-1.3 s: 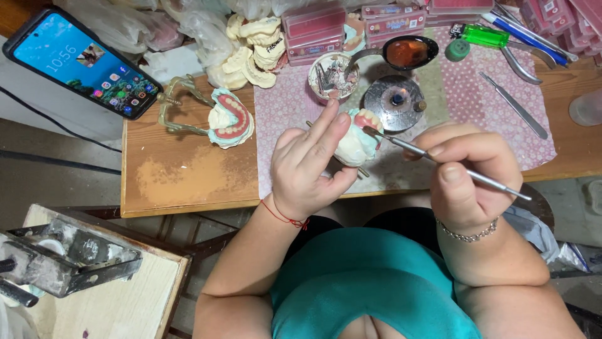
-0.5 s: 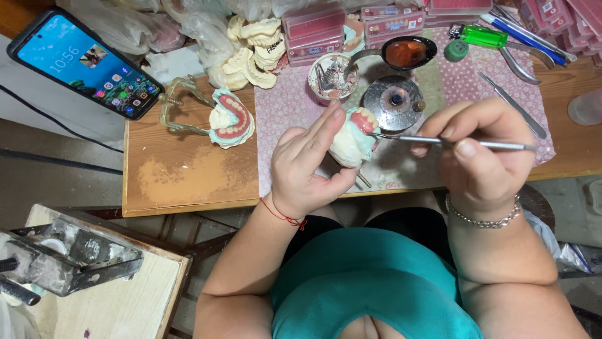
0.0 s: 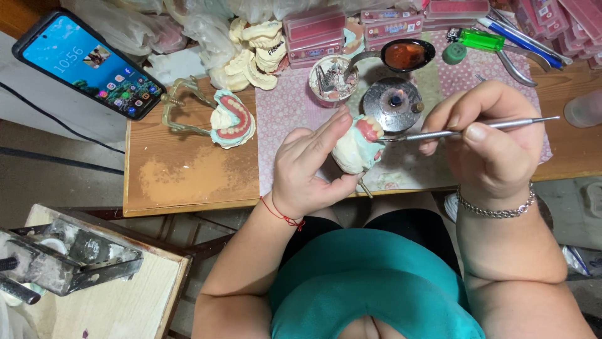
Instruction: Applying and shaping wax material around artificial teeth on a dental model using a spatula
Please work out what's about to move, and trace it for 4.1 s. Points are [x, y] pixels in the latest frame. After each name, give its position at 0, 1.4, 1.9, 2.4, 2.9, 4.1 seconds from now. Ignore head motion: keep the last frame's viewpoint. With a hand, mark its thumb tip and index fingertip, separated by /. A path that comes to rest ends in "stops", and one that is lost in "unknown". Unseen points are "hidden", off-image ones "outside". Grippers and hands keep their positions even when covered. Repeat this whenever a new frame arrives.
metal wax spatula: [470, 129] [465, 96] [465, 97] [480, 113] [458, 148] [471, 140]
right hand: [466, 132]/[458, 124] [477, 83]/[462, 89] [475, 84]/[460, 89] [499, 97]/[479, 106] [468, 146]/[452, 142] [475, 137]/[459, 130]

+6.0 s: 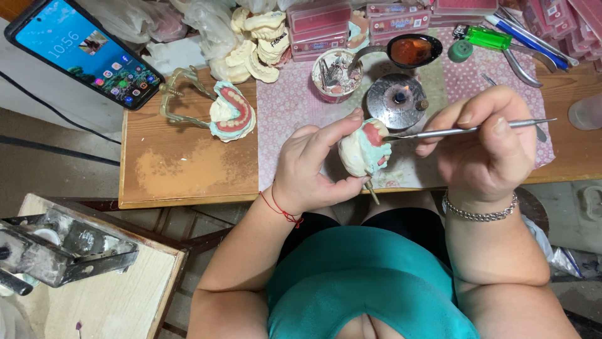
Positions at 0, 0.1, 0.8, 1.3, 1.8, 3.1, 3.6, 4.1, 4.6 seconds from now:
blue and white dental model with partial wax teeth: [364, 149] [364, 149] [364, 147] [365, 147] [353, 136] stops
metal wax spatula: [468, 129] [471, 132] [490, 147] [483, 144] [486, 98] [459, 124] [451, 130] [464, 146] [516, 75]
left hand: [358, 171]/[354, 122] [360, 170]/[354, 121] [359, 169]/[354, 120] [362, 170]/[354, 120] [360, 165]/[338, 112] stops
right hand: [489, 120]/[466, 122] [491, 123]/[468, 124] [496, 147]/[484, 132] [501, 144]/[475, 133] [508, 85]/[482, 89] [479, 112]/[456, 117] [454, 126]/[444, 123] [464, 144]/[455, 133] [521, 60]/[507, 59]

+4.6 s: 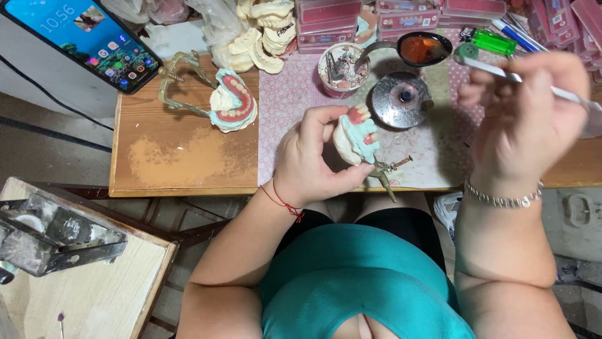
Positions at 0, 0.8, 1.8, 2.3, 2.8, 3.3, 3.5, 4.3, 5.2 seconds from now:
blue and white dental model with partial wax teeth: [356, 136] [353, 128] [351, 128] [351, 129] [352, 129] [351, 129] [351, 129] [350, 130] [347, 125]
metal wax spatula: [527, 81] [484, 119] [450, 155] [460, 142] [464, 145] [468, 143] [468, 143] [453, 143] [394, 185]
right hand: [534, 66]/[518, 65] [494, 111]/[471, 111] [452, 155]/[436, 146] [457, 138]/[443, 133] [458, 140]/[443, 137] [466, 139]/[451, 133] [467, 139]/[451, 134] [460, 143]/[435, 135] [386, 209]/[379, 179]

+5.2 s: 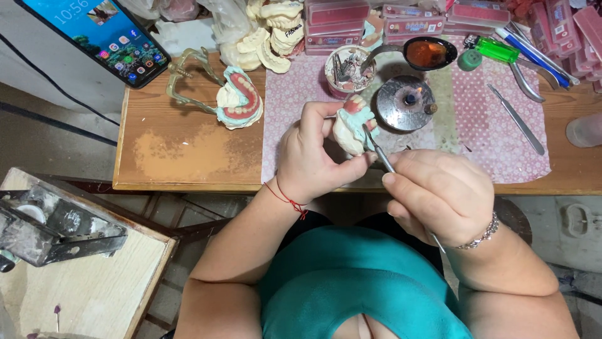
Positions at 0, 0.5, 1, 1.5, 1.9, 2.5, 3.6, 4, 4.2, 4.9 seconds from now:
blue and white dental model with partial wax teeth: [354, 126] [354, 127] [354, 127] [353, 127] [353, 127] [355, 124] [376, 144] stops
metal wax spatula: [400, 186] [397, 188] [400, 186] [405, 187] [444, 187] [521, 102] [521, 101] [473, 169] [465, 173] [473, 171]
left hand: [371, 156]/[338, 108] [368, 156]/[339, 111] [366, 156]/[338, 110] [369, 156]/[340, 111] [368, 159]/[341, 110] [369, 157]/[342, 108] [362, 169]/[376, 124] stops
right hand: [392, 210]/[386, 180] [389, 210]/[384, 181] [391, 209]/[385, 180] [402, 209]/[393, 181] [434, 190]/[416, 169] [537, 95]/[520, 94] [534, 92]/[512, 94] [488, 173]/[465, 169] [478, 182]/[457, 175] [491, 177]/[466, 170]

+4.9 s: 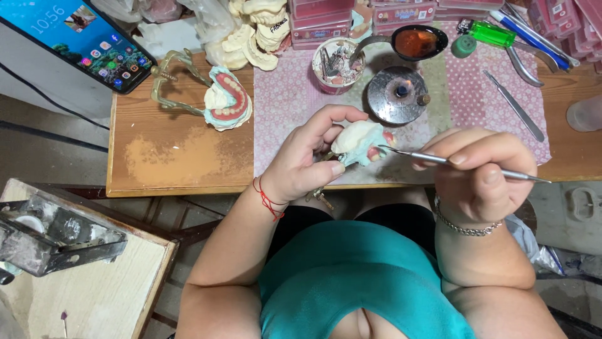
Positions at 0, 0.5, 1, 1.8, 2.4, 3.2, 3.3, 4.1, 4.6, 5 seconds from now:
blue and white dental model with partial wax teeth: [362, 143] [359, 136] [350, 108] [352, 113] [363, 115] [388, 130] [385, 131] [380, 133] [376, 137] [374, 139]
metal wax spatula: [463, 165] [513, 87] [488, 103] [452, 118] [456, 115] stops
long slim metal wax carver: hidden hidden hidden hidden hidden hidden hidden [498, 150] [487, 150] [483, 154]
left hand: [347, 168]/[364, 120] [343, 161]/[358, 114] [337, 133]/[348, 85] [336, 130]/[352, 92] [361, 148]/[374, 103] [358, 144]/[390, 113] [355, 144]/[387, 117] [349, 141]/[393, 126] [351, 146]/[388, 134] [353, 147]/[387, 133]
right hand: [483, 170]/[459, 163] [531, 82]/[512, 77] [477, 109]/[487, 81] [462, 116]/[463, 110] [557, 42]/[563, 32] [561, 45]/[560, 35] [556, 61]/[546, 36] [475, 131]/[451, 128] [426, 151]/[454, 143] [422, 156]/[448, 151]

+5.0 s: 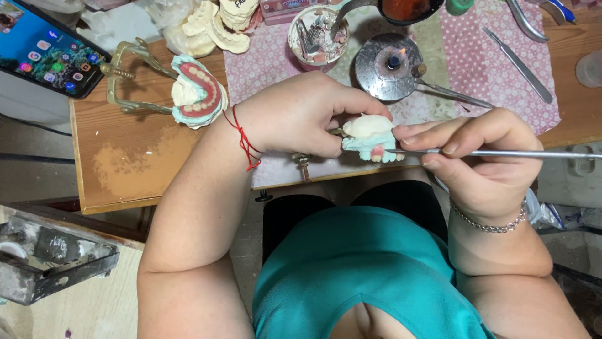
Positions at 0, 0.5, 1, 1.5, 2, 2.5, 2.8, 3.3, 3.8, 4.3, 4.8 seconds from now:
long slim metal wax carver: [499, 153] [496, 147] [490, 142] [483, 136] [487, 140] [489, 145] [489, 150] [486, 150] [485, 145] [491, 138] [487, 131]
left hand: [347, 149]/[384, 131] [361, 155]/[383, 137] [344, 150]/[378, 142] [346, 152]/[379, 144] [343, 148]/[384, 140] [342, 149]/[382, 141] [337, 146]/[384, 139] [339, 148]/[383, 141] [335, 147]/[386, 142] [337, 148]/[385, 136] [335, 146]/[381, 138]
right hand: [427, 158]/[456, 150] [425, 156]/[455, 148] [419, 153]/[446, 145] [410, 156]/[439, 141] [427, 158]/[455, 143] [425, 159]/[451, 148] [420, 161]/[448, 151] [412, 161]/[440, 151] [408, 162]/[436, 152] [423, 155]/[448, 144] [416, 151]/[445, 138]

